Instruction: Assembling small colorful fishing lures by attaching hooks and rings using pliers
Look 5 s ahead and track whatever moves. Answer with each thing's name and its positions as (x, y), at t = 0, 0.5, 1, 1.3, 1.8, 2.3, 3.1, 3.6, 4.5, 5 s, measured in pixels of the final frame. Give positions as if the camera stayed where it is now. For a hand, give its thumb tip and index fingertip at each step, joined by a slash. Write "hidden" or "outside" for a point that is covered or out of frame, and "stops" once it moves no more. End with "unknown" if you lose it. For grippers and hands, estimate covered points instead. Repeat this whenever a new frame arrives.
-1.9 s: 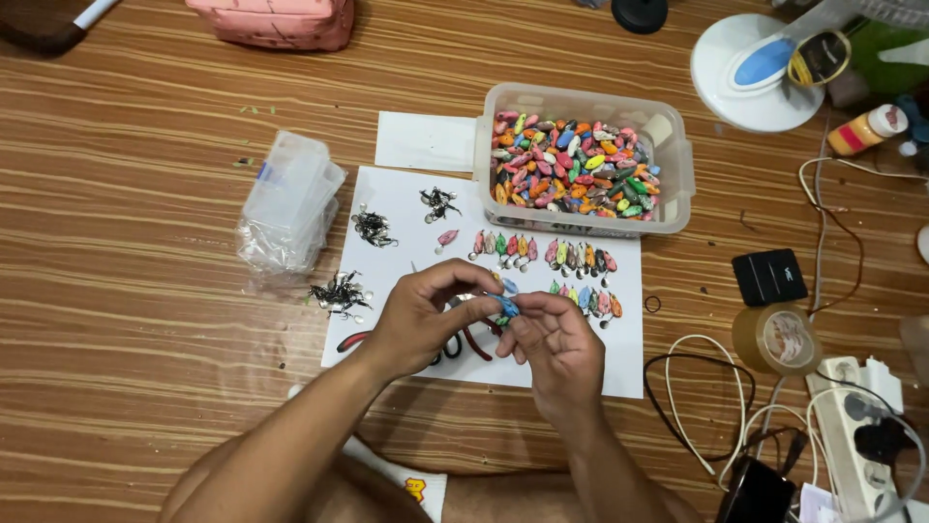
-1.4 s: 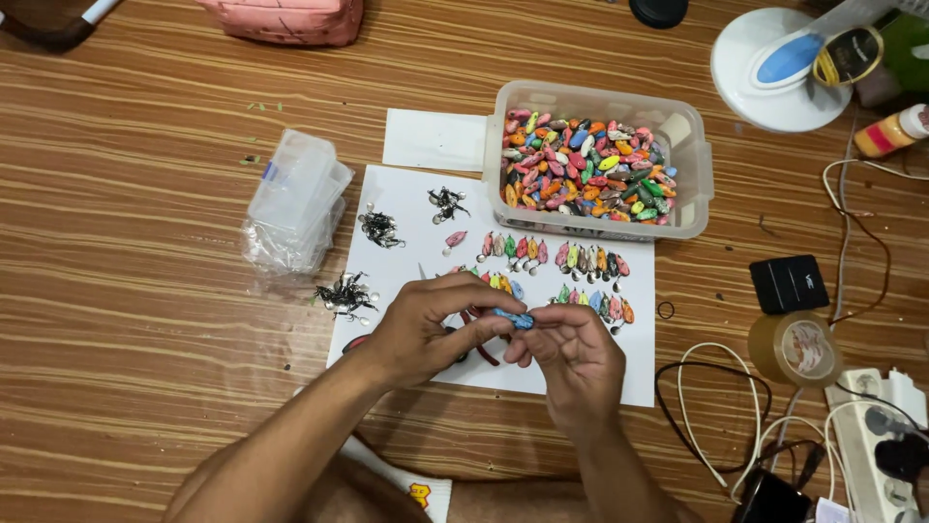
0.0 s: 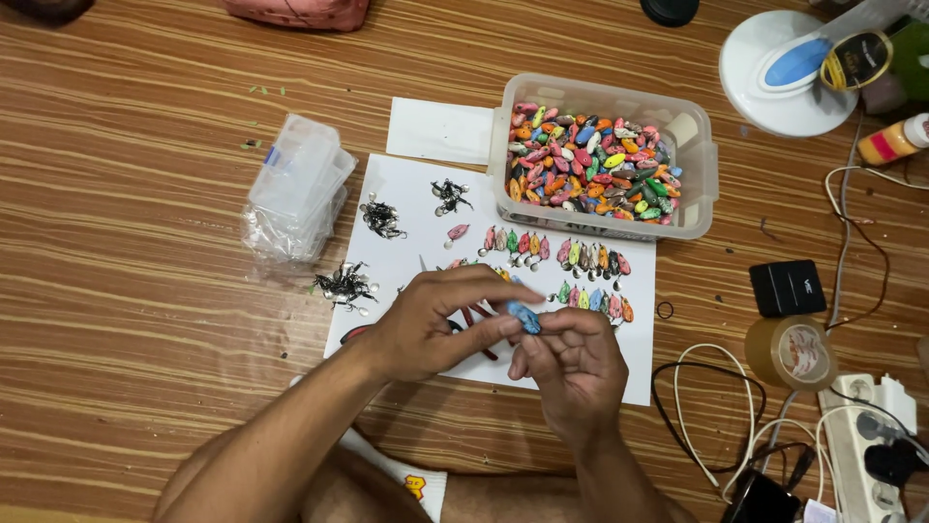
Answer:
blue fishing lure: (524, 317) (527, 311) (527, 305) (514, 285) (503, 266) (500, 257) (502, 263) (508, 284) (498, 303) (504, 309)
red-handled needle-nose pliers: (472, 312) (472, 312) (472, 312) (472, 312) (472, 312) (472, 312) (462, 320) (487, 325) (598, 347) (570, 351)
left hand: (513, 332)/(534, 301) (510, 307)/(527, 292) (509, 300)/(529, 286) (515, 324)/(514, 261) (500, 291)/(503, 220) (494, 280)/(488, 197) (493, 287)/(496, 211) (509, 309)/(519, 263) (501, 334)/(511, 292) (506, 338)/(514, 300)
right hand: (528, 347)/(547, 326) (521, 346)/(550, 335) (519, 336)/(550, 317) (508, 312)/(524, 300) (523, 307)/(534, 298) (526, 306)/(539, 297) (477, 344)/(486, 315) (471, 341)/(486, 325) (591, 356)/(588, 369) (603, 343)/(600, 307)

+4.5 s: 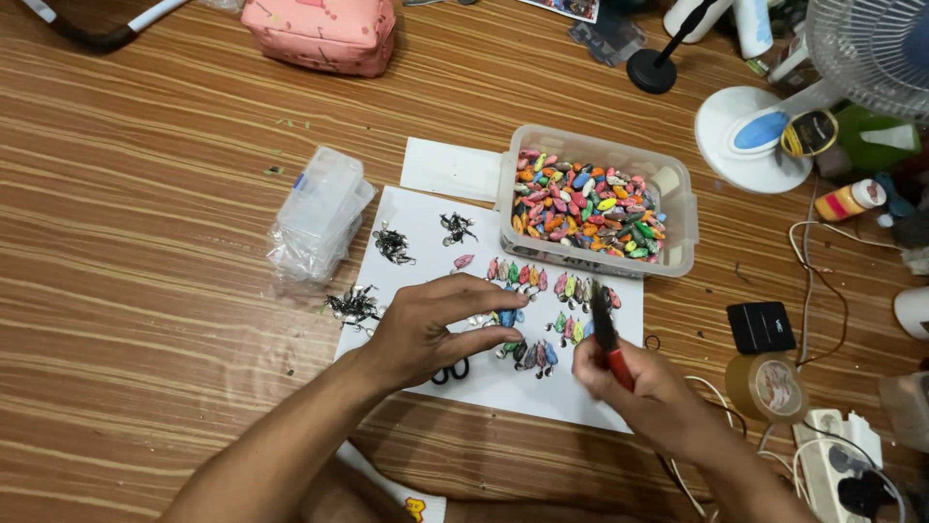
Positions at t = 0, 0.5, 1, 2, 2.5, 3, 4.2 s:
blue fishing lure: (508, 315) (512, 321) (512, 321) (508, 318) (528, 318) (533, 337) (526, 329)
red-handled needle-nose pliers: (607, 334) (582, 340) (576, 345) (573, 331) (601, 342) (614, 391) (586, 396)
left hand: (509, 344)/(521, 305) (513, 348)/(522, 313) (513, 349)/(520, 322) (510, 330)/(514, 317) (509, 327)/(534, 305) (515, 344)/(536, 317) (509, 336)/(523, 316)
right hand: (585, 372)/(582, 385) (595, 361)/(593, 328) (596, 367)/(594, 338) (600, 322)/(614, 316) (529, 344)/(554, 314) (528, 370)/(553, 347) (532, 375)/(548, 344)

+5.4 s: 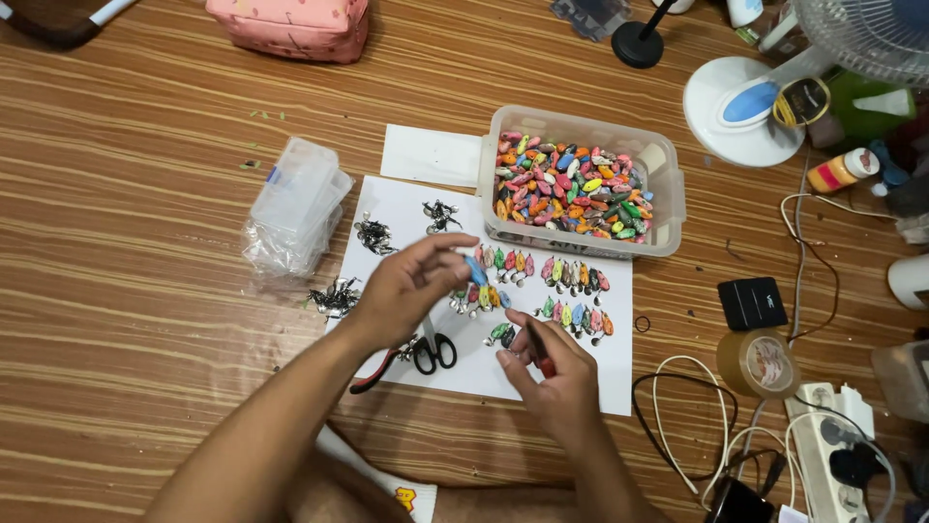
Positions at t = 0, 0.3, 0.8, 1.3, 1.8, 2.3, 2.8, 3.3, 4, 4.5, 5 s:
blue fishing lure: (476, 270) (447, 245) (453, 263) (471, 255) stops
red-handled needle-nose pliers: (539, 347) (495, 325) (460, 325) (460, 317) (461, 314) (467, 338) stops
left hand: (462, 273)/(477, 243) (456, 268)/(447, 228) (455, 279)/(456, 250) (463, 271)/(471, 247) (464, 272)/(475, 242) (443, 264)/(453, 248) (439, 251)/(438, 236) (431, 330)/(426, 320) (442, 328)/(433, 325) (442, 338)/(421, 327) (422, 320)/(415, 319)
right hand: (503, 355)/(509, 314) (494, 356)/(495, 333) (461, 354)/(466, 325) (456, 354)/(468, 326) (456, 351)/(470, 327) (485, 328)/(499, 307) (528, 327)/(533, 304) (549, 346)/(550, 322) (476, 336)/(475, 325) (482, 342)/(482, 336) (464, 338)/(468, 320)

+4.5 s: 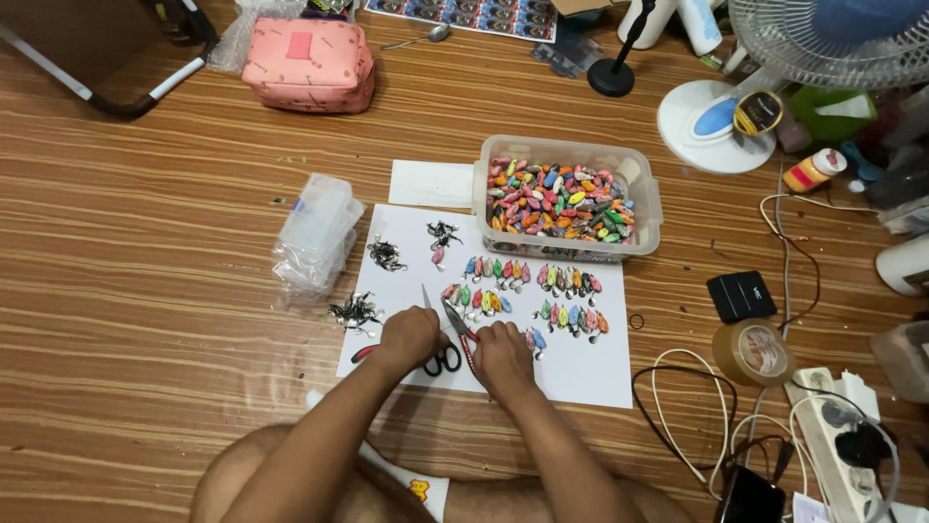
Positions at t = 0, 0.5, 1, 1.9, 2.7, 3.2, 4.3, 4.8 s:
fishing hook with silver spinner blade: hidden hidden (457, 314) (564, 295) (498, 318) (490, 297) (495, 291) (492, 289)
left hand: (443, 340)/(423, 332) (420, 317)/(415, 320) (442, 326)/(441, 325) (423, 295)/(415, 293) (489, 319)/(492, 310) (484, 302)/(482, 283) stops
right hand: (482, 345)/(482, 340) (462, 338)/(466, 323) (484, 304)/(480, 302) (569, 294)/(570, 293) (506, 321)/(504, 320) (530, 309)/(519, 291) (550, 306)/(545, 304) (543, 304)/(538, 303)

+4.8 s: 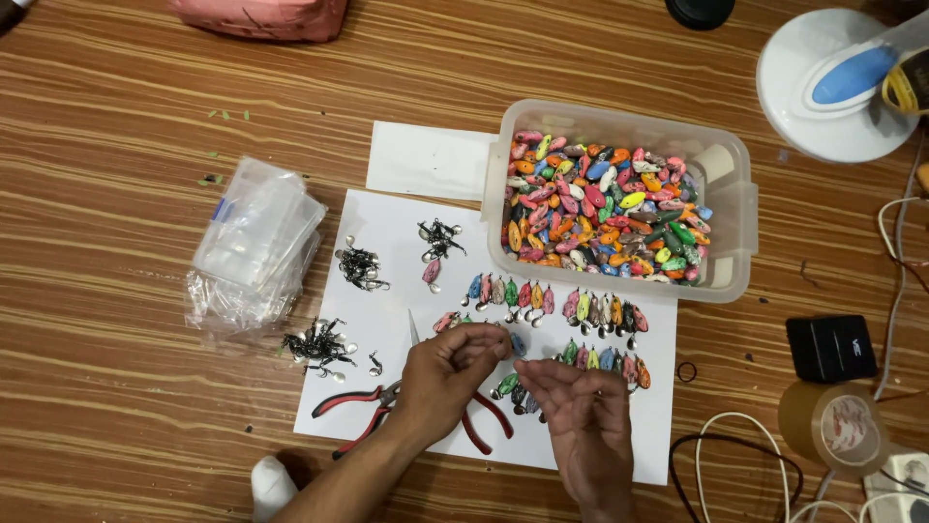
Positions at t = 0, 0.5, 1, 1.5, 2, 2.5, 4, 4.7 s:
fishing hook with silver spinner blade: (514, 344) (523, 367) (524, 357) (521, 358) (525, 341) (519, 321) (506, 299) (533, 329)
left hand: (497, 357)/(506, 339) (519, 387)/(523, 336) (516, 370)/(520, 347) (507, 360)/(511, 376) (516, 348)/(514, 365) (512, 322)/(523, 324) (500, 306)/(505, 302) (516, 324)/(520, 322)
right hand: (586, 397)/(578, 388) (529, 381)/(523, 371) (529, 376)/(528, 363) (528, 379)/(528, 366) (533, 361)/(527, 349) (526, 334)/(524, 320) (586, 328)/(594, 322) (613, 320)/(612, 308)

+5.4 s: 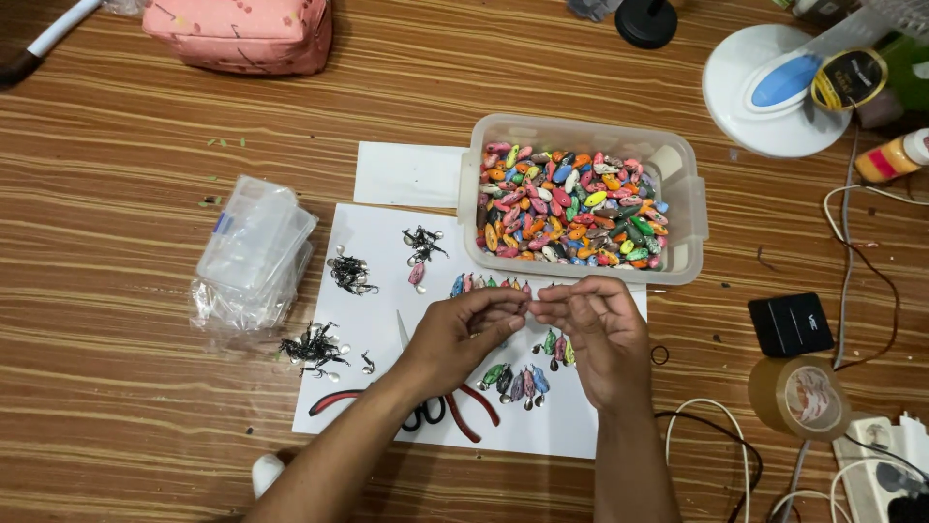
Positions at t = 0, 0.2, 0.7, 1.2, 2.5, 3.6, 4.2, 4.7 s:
fishing hook with silver spinner blade: (528, 304) (521, 306) (520, 314) (561, 297) (560, 316) (540, 310) (466, 287) (423, 334)
left hand: (517, 326)/(525, 296) (506, 315)/(512, 302) (503, 319)/(507, 309) (456, 269)/(467, 251) (473, 313)/(484, 301) (505, 315)/(508, 309) (462, 294)/(464, 271) (413, 342)/(417, 309)
right hand: (582, 299)/(578, 286) (579, 298)/(573, 287) (538, 299)/(529, 288) (568, 289)/(551, 279) (572, 313)/(556, 311) (588, 287)/(573, 285) (507, 324)/(508, 317) (434, 399)/(459, 390)

